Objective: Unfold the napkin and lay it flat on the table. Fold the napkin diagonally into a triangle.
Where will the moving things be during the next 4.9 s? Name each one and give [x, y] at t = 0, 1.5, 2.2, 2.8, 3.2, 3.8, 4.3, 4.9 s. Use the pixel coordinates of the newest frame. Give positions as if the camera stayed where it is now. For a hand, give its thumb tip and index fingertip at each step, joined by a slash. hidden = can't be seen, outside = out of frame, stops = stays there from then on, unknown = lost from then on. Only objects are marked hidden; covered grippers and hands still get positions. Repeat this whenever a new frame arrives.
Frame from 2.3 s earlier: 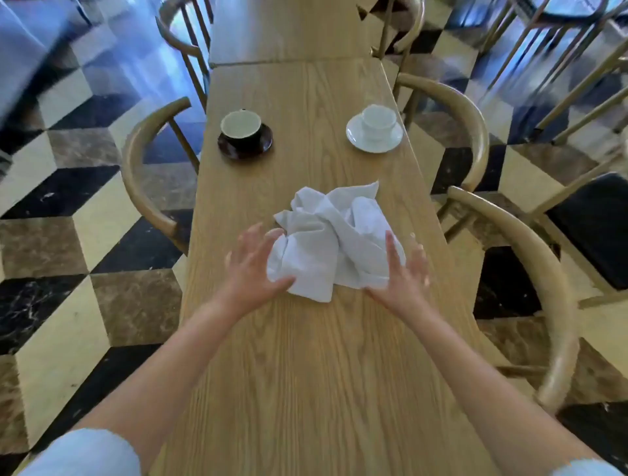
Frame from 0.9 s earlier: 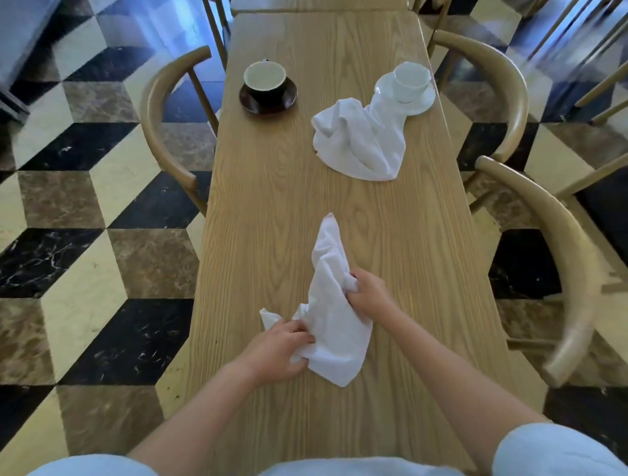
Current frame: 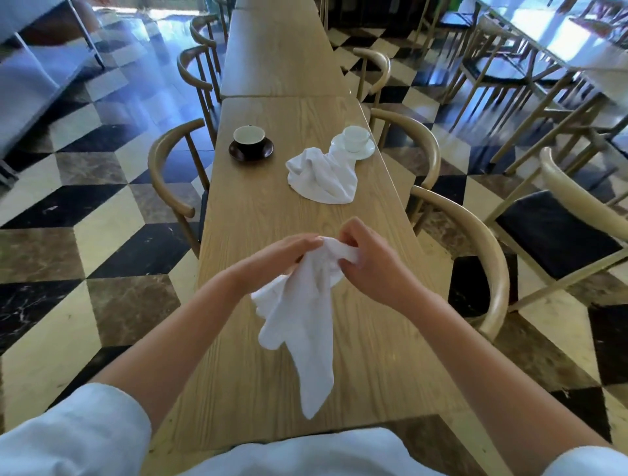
white cloth napkin: [302, 309] [336, 173] [332, 278] [333, 294] stops
left hand: [325, 243]/[335, 263] [228, 94]/[227, 118] [277, 351]/[280, 351] [301, 354]/[300, 340] [300, 345]/[291, 317] [315, 298]/[308, 277] [322, 272]/[317, 253] [271, 242]/[257, 224]
right hand: [342, 259]/[344, 248] [454, 102]/[454, 114] [410, 351]/[395, 335] [391, 349]/[388, 325] [388, 338]/[392, 314] [352, 293]/[349, 274] [325, 272]/[321, 253] [365, 229]/[369, 213]

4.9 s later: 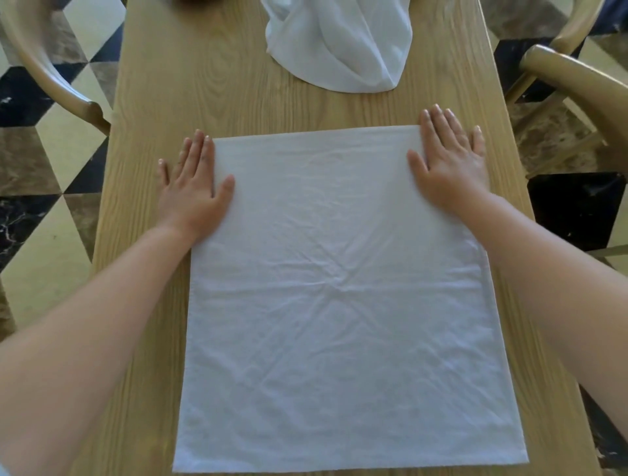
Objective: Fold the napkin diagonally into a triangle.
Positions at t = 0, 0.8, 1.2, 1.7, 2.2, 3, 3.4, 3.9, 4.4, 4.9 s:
white cloth napkin: [337, 285] [296, 348] [303, 331] [299, 339] [291, 340] [280, 342] [290, 347] stops
left hand: [229, 176]/[204, 138] [163, 138]/[198, 158] [189, 142]/[197, 151] [190, 145]/[187, 140] [190, 143]/[189, 138] [182, 144]/[178, 128] [248, 227]/[243, 184] [247, 207]/[223, 163] [235, 197]/[222, 158] [245, 199]/[221, 154]
right hand: [415, 148]/[429, 111] [246, 294]/[252, 282] [215, 364]/[213, 356] [195, 417]/[200, 370] [226, 410]/[207, 414] [209, 368]/[199, 342] [208, 362]/[207, 312] [210, 361]/[208, 310] [241, 233]/[261, 196] [369, 334]/[409, 293]

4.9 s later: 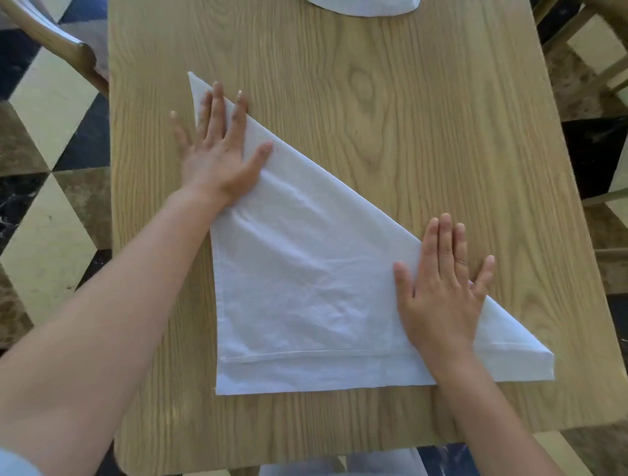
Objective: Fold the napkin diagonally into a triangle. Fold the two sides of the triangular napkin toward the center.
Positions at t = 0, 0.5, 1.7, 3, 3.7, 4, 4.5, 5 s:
white cloth napkin: [329, 275] [329, 275] [313, 274] [348, 268] [339, 283] [339, 283] [345, 288] [359, 288]
left hand: [263, 138]/[233, 90] [315, 211]/[306, 166] [304, 297]/[305, 245] [347, 322]/[343, 264] [218, 289]/[177, 250] [202, 303]/[174, 279] [189, 324]/[197, 314] [193, 376]/[198, 345]
right hand: [404, 263]/[441, 221] [437, 282]/[460, 240] [348, 129]/[359, 134] [457, 308]/[489, 258] [289, 217]/[274, 175] [299, 196]/[258, 166] [306, 176]/[307, 186] [329, 167]/[342, 171]

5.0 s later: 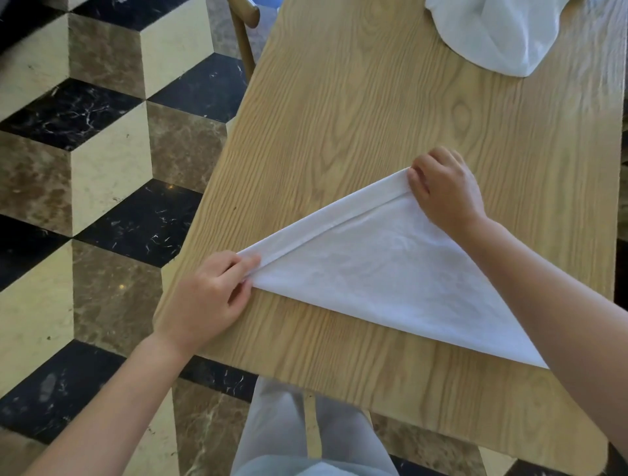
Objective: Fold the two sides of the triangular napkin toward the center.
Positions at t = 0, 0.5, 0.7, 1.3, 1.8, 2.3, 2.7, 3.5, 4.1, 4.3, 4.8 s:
white cloth napkin: [402, 270] [391, 269] [389, 267] [394, 270] [405, 268] [402, 265] [405, 264] [426, 269] [424, 268] [426, 266] [431, 266]
left hand: [247, 278]/[255, 260] [330, 159]/[344, 143] [391, 176]/[392, 141] [242, 235]/[219, 201] [234, 240]/[208, 209] [220, 280]/[213, 271] [227, 264]/[226, 239] [430, 167]/[422, 178] [394, 172]/[394, 183] [364, 186]/[363, 192] [338, 196]/[336, 200]
right hand: [416, 165]/[423, 174] [408, 160]/[417, 163] [408, 162]/[417, 165] [408, 162]/[415, 164] [417, 160]/[434, 127] [416, 160]/[435, 128] [425, 162]/[432, 124] [459, 140]/[448, 118] [437, 147]/[440, 159] [437, 150]/[441, 160] [440, 154]/[444, 156]

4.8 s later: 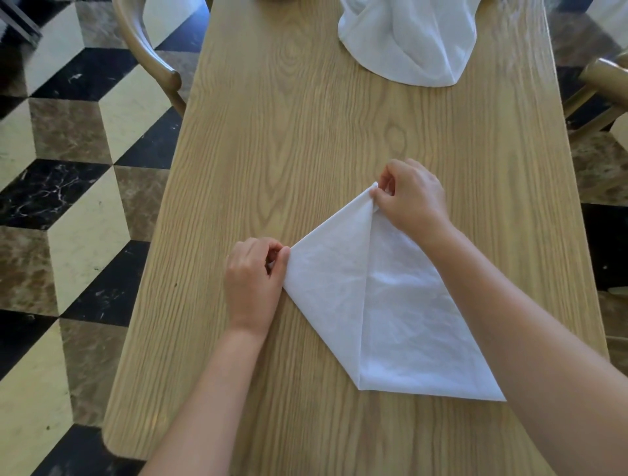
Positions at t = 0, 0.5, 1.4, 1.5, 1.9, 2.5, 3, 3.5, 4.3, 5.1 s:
white cloth napkin: [392, 306] [390, 308] [390, 308] [390, 308] [390, 308] [386, 304] [395, 300] [370, 275] [364, 277] [360, 275]
left hand: [281, 249]/[280, 255] [291, 233]/[287, 198] [351, 413]/[380, 369] [364, 316]/[370, 266] [368, 248]/[356, 205] [369, 247]/[356, 206] [357, 282]/[355, 241] [362, 318]/[353, 276] [380, 337]/[360, 332] [401, 317]/[391, 268]
right hand: [380, 183]/[384, 185] [382, 208]/[372, 195] [386, 220]/[369, 188] [387, 220]/[370, 188] [385, 222]/[377, 182] [561, 393]/[573, 395] [544, 302]/[493, 279] [394, 198]/[403, 210] [392, 192]/[397, 206] [391, 195]/[399, 169]

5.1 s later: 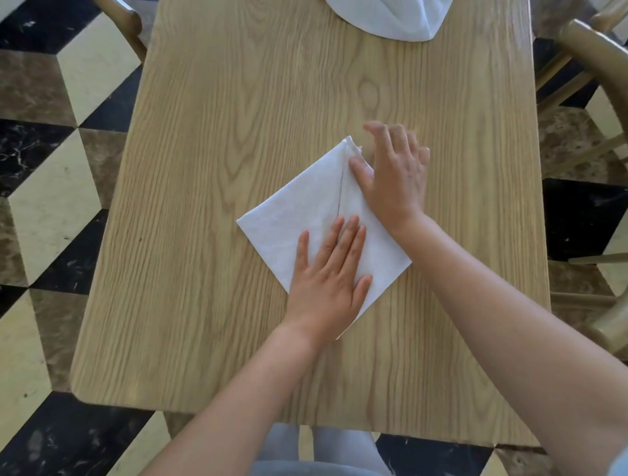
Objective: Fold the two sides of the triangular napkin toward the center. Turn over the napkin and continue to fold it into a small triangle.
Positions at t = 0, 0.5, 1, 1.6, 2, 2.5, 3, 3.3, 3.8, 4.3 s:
white cloth napkin: [329, 236] [329, 236] [329, 236] [329, 236] [329, 236] [333, 243] [332, 242] [363, 106] [355, 229] [355, 229]
left hand: [365, 270]/[357, 224] [369, 277]/[361, 228] [364, 182]/[372, 146] [361, 182]/[374, 146] [365, 185]/[374, 143] [292, 205]/[283, 183] [280, 200]/[290, 204] [281, 75]/[295, 60] [293, 262]/[316, 238] [320, 223]/[299, 178]
right hand: [361, 151]/[369, 125] [334, 158]/[329, 117] [353, 232]/[380, 191] [334, 265]/[354, 229] [340, 353]/[338, 319] [393, 220]/[412, 206] [407, 217]/[401, 218] [467, 117]/[464, 115] [433, 274]/[428, 245] [403, 224]/[445, 196]

